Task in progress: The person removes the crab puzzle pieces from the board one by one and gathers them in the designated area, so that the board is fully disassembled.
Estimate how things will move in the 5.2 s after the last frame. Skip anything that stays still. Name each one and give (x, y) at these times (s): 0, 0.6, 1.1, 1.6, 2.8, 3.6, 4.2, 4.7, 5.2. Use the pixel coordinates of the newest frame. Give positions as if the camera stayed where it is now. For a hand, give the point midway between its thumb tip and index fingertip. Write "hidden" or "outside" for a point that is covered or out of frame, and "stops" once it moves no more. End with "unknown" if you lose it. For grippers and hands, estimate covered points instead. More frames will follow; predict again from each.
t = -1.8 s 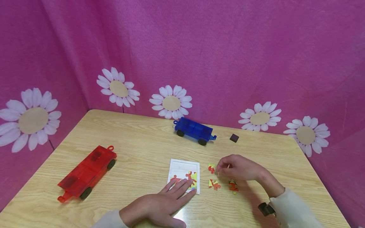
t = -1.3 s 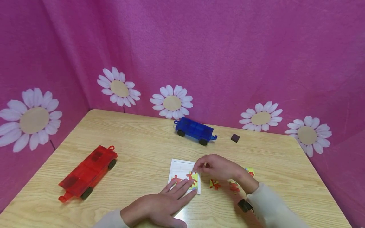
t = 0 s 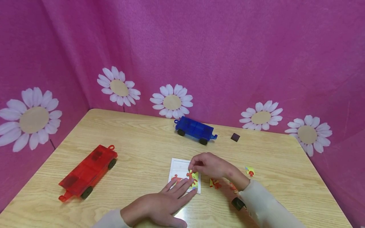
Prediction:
yellow and orange puzzle edge piece: (193, 175) (193, 175) (193, 175) (195, 173) (254, 186) stops
right hand: (193, 167) (193, 167) (193, 167) (196, 165) (250, 178) (250, 178) (247, 174) (223, 164) (190, 171)

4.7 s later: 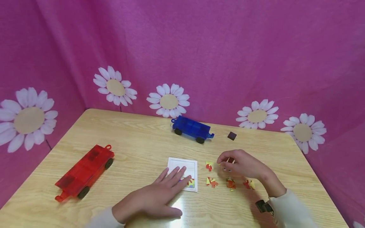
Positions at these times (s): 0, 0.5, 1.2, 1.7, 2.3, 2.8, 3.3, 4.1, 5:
puzzle corner piece with red crab legs: (173, 178) (173, 178) (173, 180) (173, 180) (173, 180) (173, 180) (190, 183) (214, 206) (214, 205)
left hand: (188, 189) (176, 167) (176, 168) unknown
right hand: (220, 162) (187, 169) (178, 174) (178, 174) (178, 174) (175, 171) (193, 174) (214, 193) (188, 174)

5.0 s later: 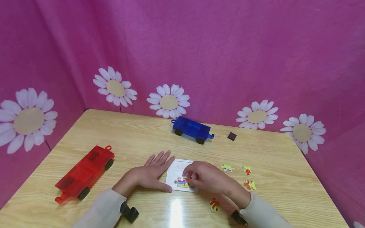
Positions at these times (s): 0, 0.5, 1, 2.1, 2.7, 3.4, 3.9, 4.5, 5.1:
rainbow-striped puzzle edge piece: (181, 182) (181, 183) (181, 182) (191, 182) (227, 199) (237, 207) stops
right hand: (189, 175) (184, 177) (185, 178) (194, 175) (227, 189) (234, 196) (221, 185) (194, 177) (193, 177)

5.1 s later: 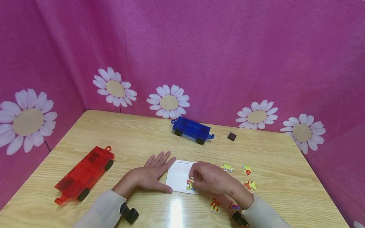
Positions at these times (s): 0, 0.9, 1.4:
puzzle corner piece with crab legs and blue stripe: (191, 184) (204, 181) (238, 189)
right hand: (193, 177) (203, 171) (232, 179)

